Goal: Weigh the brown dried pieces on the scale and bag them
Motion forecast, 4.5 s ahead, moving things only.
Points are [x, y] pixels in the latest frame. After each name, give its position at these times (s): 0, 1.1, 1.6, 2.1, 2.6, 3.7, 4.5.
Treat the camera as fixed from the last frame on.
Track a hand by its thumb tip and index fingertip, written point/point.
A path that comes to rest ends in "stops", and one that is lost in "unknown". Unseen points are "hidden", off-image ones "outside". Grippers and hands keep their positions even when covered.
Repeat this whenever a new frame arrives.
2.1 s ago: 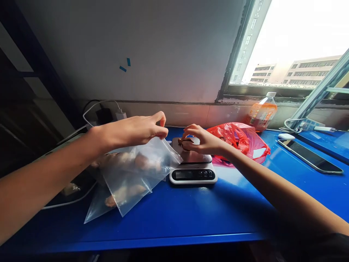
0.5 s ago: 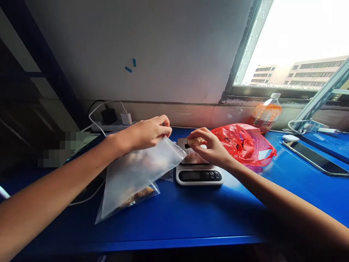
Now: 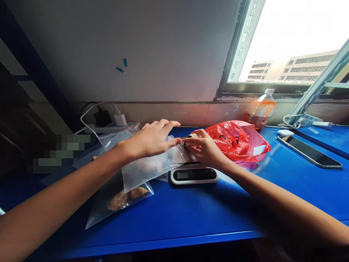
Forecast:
clear zip bag: [153, 164] [152, 161] [150, 164] [145, 161] [139, 176] [165, 159] [161, 180]
bunch of brown dried slices: [190, 143] [185, 142] [181, 160] [170, 161] [166, 161] [168, 156] [163, 185]
left hand: [179, 139]/[179, 126] [190, 169]/[187, 124] [182, 174]/[177, 136] [179, 174]/[180, 139] [163, 148]/[168, 143] [160, 123]/[164, 128] [171, 136]/[169, 139]
right hand: [190, 148]/[182, 145] [183, 149]/[184, 131] [179, 160]/[177, 158] [172, 163]/[172, 162] [169, 172]/[163, 165] [193, 135]/[197, 141] [176, 144]/[175, 128]

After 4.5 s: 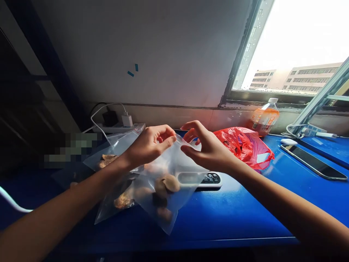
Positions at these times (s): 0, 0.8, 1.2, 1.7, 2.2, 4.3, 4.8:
clear zip bag: [166, 182] [166, 144] [154, 125] [156, 139] stops
bunch of brown dried slices: [168, 186] [162, 152] [157, 139] [137, 146] hidden hidden hidden
red plastic bag of dried pieces: [244, 148] [244, 148] [244, 148] [244, 148] [244, 148] [238, 147] [236, 147]
left hand: [179, 140]/[176, 142] [168, 111]/[167, 114] [145, 92]/[139, 92] [142, 110]/[136, 101] [155, 145]/[154, 139] [154, 150]/[155, 143] [155, 150]/[156, 143]
right hand: [184, 147]/[183, 132] [182, 123]/[184, 108] [205, 127]/[206, 116] [239, 121]/[248, 128] [240, 134]/[245, 140] [231, 148]/[225, 146] [232, 148]/[224, 143]

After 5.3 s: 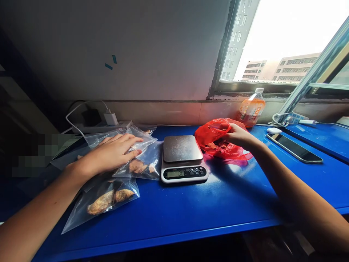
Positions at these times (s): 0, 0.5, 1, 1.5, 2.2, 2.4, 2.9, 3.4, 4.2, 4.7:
clear zip bag: [139, 138] [139, 138] [139, 138] [139, 138] [139, 138] [139, 138] [138, 130] [144, 129] [150, 144] [133, 138]
bunch of brown dried slices: hidden hidden hidden hidden hidden hidden [133, 143] [143, 140] [156, 150] [140, 144]
left hand: [140, 149]/[142, 141] [141, 149]/[142, 141] [140, 150]/[142, 142] [142, 149]/[143, 142] [135, 146]/[134, 133] [139, 152]/[132, 131] [137, 145]/[134, 126] [139, 144]/[145, 136] [147, 157]/[161, 146] [139, 149]/[145, 136]

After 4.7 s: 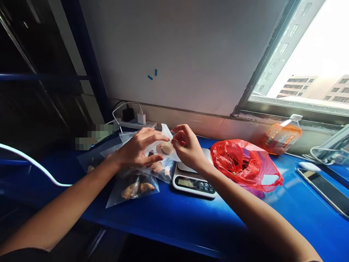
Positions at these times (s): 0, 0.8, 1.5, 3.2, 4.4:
clear zip bag: [162, 146] [164, 148] [180, 143] [289, 165] hidden
bunch of brown dried slices: [164, 148] [161, 151] [171, 156] hidden hidden
left hand: [162, 152]/[169, 143] [164, 146]/[166, 147] [196, 150]/[205, 116] unknown
right hand: [174, 143]/[173, 134] [171, 151]/[167, 141] [196, 132]/[197, 130] [301, 170]/[303, 161] unknown

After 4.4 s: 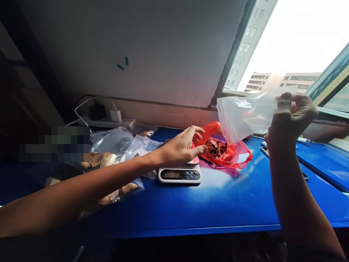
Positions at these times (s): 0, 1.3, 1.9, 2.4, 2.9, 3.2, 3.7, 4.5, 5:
clear zip bag: hidden [176, 165] [169, 176] [167, 175] [172, 210] [176, 205] [169, 175] [167, 143] [221, 164]
left hand: [206, 147]/[205, 136] [165, 137]/[156, 147] [168, 145]/[163, 150] [161, 142]/[160, 146] [171, 161]/[173, 165] [169, 161]/[166, 169] [158, 145]/[160, 151] [149, 132]/[149, 131] [142, 137]/[137, 136]

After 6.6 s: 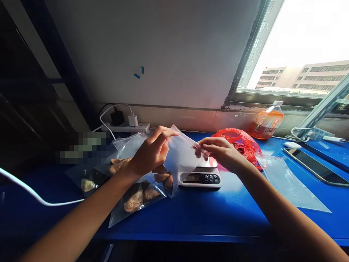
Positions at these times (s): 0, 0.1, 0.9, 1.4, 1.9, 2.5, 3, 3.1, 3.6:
zip bag with reddish-brown chunks: [174, 162] [174, 162] [172, 169] [172, 172] [172, 172] [174, 164] [176, 155] stops
left hand: [165, 141]/[178, 135] [165, 142]/[178, 137] [178, 149]/[182, 147] [180, 153]/[182, 154] [183, 155]/[185, 158] [182, 154]/[187, 158] [186, 160]/[193, 161] [189, 164]/[198, 152] [191, 168]/[189, 134]
right hand: [199, 147]/[193, 151] [199, 150]/[193, 155] [193, 156]/[190, 158] [187, 160]/[187, 161] [189, 164]/[185, 155] [198, 157]/[195, 150] [191, 162]/[190, 139] [190, 163]/[190, 135] [192, 155]/[197, 133]

